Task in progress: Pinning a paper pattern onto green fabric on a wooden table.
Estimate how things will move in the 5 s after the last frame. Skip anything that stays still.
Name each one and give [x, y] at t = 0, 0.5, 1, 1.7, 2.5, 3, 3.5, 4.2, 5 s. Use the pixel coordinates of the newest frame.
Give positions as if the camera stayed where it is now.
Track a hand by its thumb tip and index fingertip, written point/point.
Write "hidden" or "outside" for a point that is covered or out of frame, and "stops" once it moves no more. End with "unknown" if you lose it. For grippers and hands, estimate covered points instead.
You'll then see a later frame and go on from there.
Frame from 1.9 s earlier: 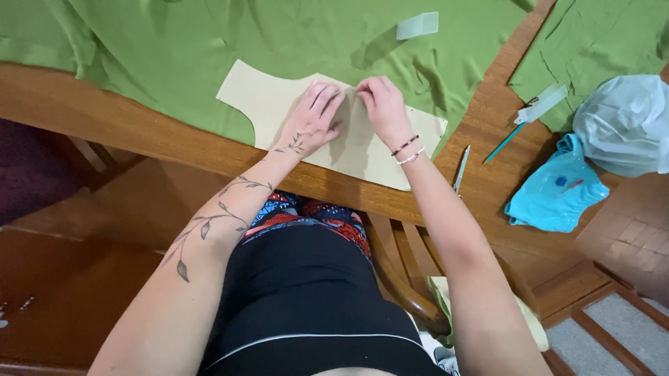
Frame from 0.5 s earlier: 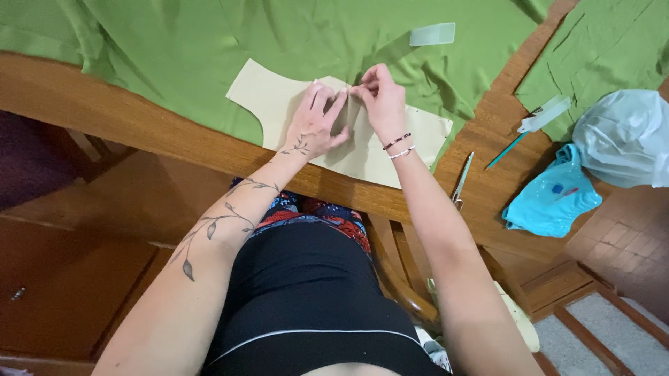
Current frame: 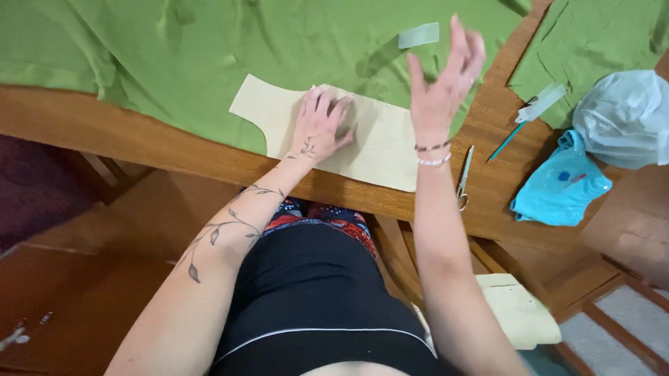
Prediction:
translucent plastic pin box: [418, 35] [363, 112] [324, 137] [317, 33] [317, 4] stops
sewing pin: hidden hidden hidden hidden [353, 113] [329, 84] [330, 86] [324, 88] [323, 85]
left hand: [353, 129]/[346, 98] [347, 124]/[359, 105] [317, 150]/[331, 134] [324, 45]/[320, 21] [315, 119]/[314, 109] [326, 127]/[316, 106] [329, 127]/[314, 99] [325, 124]/[313, 94] [308, 124]/[307, 102]
right hand: [408, 51]/[455, 19] [379, 115]/[369, 105] [334, 136]/[335, 129] [340, 130]/[338, 127] [356, 118]/[352, 113] [336, 86]/[331, 85] [336, 85]/[332, 85] [333, 80]/[328, 86] [332, 119]/[331, 113]

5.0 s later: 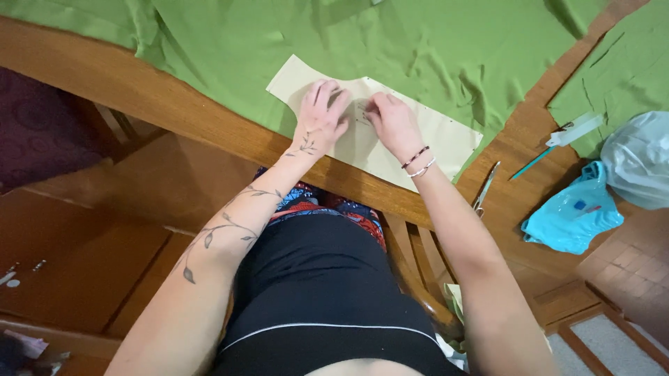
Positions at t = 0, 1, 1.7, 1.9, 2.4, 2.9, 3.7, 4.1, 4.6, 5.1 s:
sewing pin: hidden hidden hidden hidden hidden hidden hidden [383, 117] [381, 133] [370, 136]
left hand: [342, 116]/[347, 94] [339, 116]/[321, 85] [336, 116]/[322, 86] [335, 117]/[322, 85] [334, 119]/[327, 87] [332, 118]/[333, 87] [302, 97]/[307, 90] [298, 97]/[307, 91] [297, 100]/[305, 89] [306, 133]/[308, 87]
right hand: [367, 115]/[368, 108] [343, 89]/[344, 87] [341, 87]/[340, 84] [336, 84]/[336, 83] [371, 114]/[373, 103] [356, 108]/[362, 104] [363, 102]/[363, 99] [386, 125]/[388, 117] [375, 139]/[385, 135] [377, 138]/[373, 136]

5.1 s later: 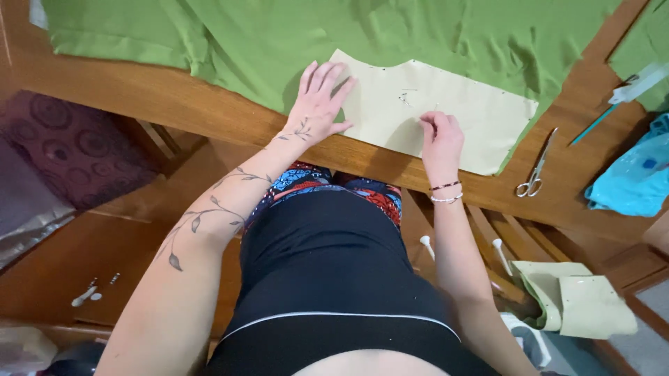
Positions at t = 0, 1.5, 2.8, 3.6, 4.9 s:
sewing pin: [419, 120] [343, 134] [347, 130] hidden hidden
sewing pin: hidden hidden hidden [428, 104] [343, 111]
left hand: [353, 125]/[353, 80] [337, 127]/[344, 124] [334, 133]/[346, 121] [327, 111]/[345, 109] [326, 105]/[335, 101]
right hand: [427, 121]/[423, 120] [342, 138]/[344, 137] [347, 131]/[354, 138] [426, 108]/[431, 102] [346, 118]/[347, 114]

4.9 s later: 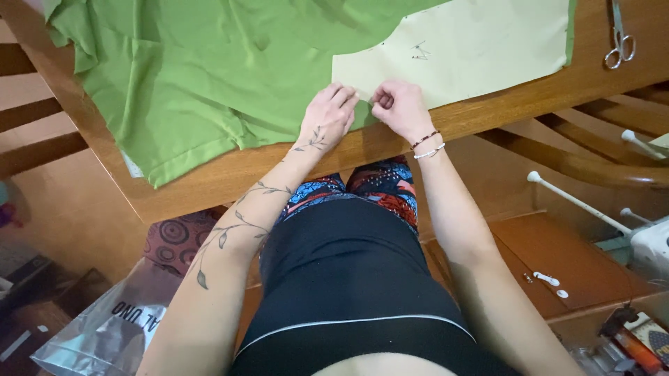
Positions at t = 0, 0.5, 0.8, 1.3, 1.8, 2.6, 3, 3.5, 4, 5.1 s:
sewing pin: hidden hidden hidden hidden hidden [380, 79] [346, 101] [336, 107] [335, 104] hidden
left hand: [352, 106]/[357, 98] [349, 117]/[354, 95] [354, 118]/[357, 98] [348, 119]/[353, 95] [339, 100]/[348, 90] [341, 88]/[336, 88] [339, 89]/[337, 86] [337, 93]/[336, 84] [335, 96]/[331, 91] [339, 89]/[331, 88]
right hand: [375, 106]/[374, 102] [371, 103]/[370, 100] [369, 102]/[369, 99] [379, 85]/[386, 81] [412, 58]/[417, 58] [393, 85]/[382, 79] [350, 105]/[349, 103] [336, 110]/[337, 114] [337, 108]/[336, 111] [351, 118]/[358, 121]

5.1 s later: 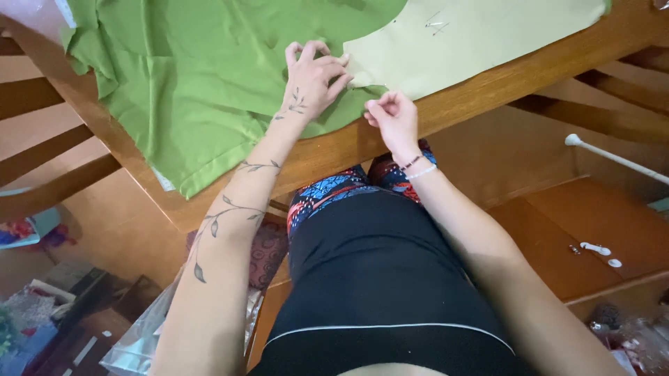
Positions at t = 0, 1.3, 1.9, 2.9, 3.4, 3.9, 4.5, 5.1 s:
sewing pin: hidden hidden [441, 57] [372, 38] [370, 38] [367, 38] hidden hidden
left hand: [353, 75]/[344, 75] [357, 86]/[348, 71] [353, 71]/[348, 68] [384, 55]/[355, 49] [384, 56]/[351, 49] [381, 54]/[354, 46] [376, 65]/[362, 41] [426, 88]/[401, 69]
right hand: [369, 104]/[376, 105] [431, 37]/[426, 36] [446, 57]/[447, 55] [376, 36]/[377, 37] [375, 37]/[374, 37] [373, 35]/[372, 39] [381, 28]/[378, 22] [429, 31]/[426, 19]

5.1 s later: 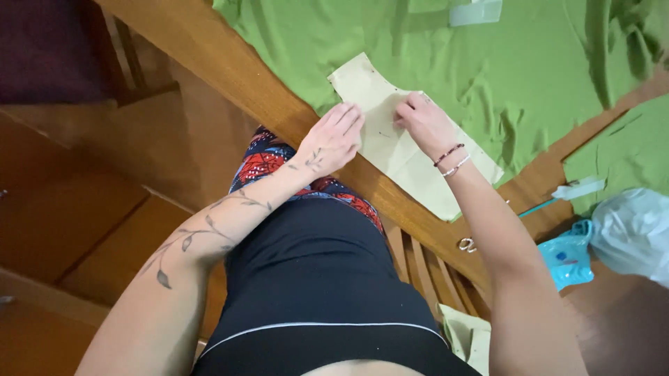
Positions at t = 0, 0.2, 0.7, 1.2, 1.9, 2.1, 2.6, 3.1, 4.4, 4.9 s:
sewing pin: hidden [396, 123] [359, 59] [358, 56] [356, 57] [352, 59] [356, 58] [353, 59] hidden hidden
left hand: [357, 146]/[363, 117] [356, 149]/[356, 122] [375, 126]/[360, 78] [371, 122]/[356, 80] [366, 123]/[355, 85] [366, 123]/[357, 83] [362, 123]/[356, 86] [359, 122]/[356, 87] [367, 125]/[361, 83] [350, 94]/[370, 52]
right hand: [394, 123]/[401, 116] [398, 124]/[407, 116] [364, 60]/[363, 60] [371, 55]/[364, 56] [371, 51]/[364, 56] [366, 54]/[362, 59] [367, 53]/[366, 57] [366, 55]/[364, 59] [419, 68]/[418, 62] [400, 133]/[400, 127]

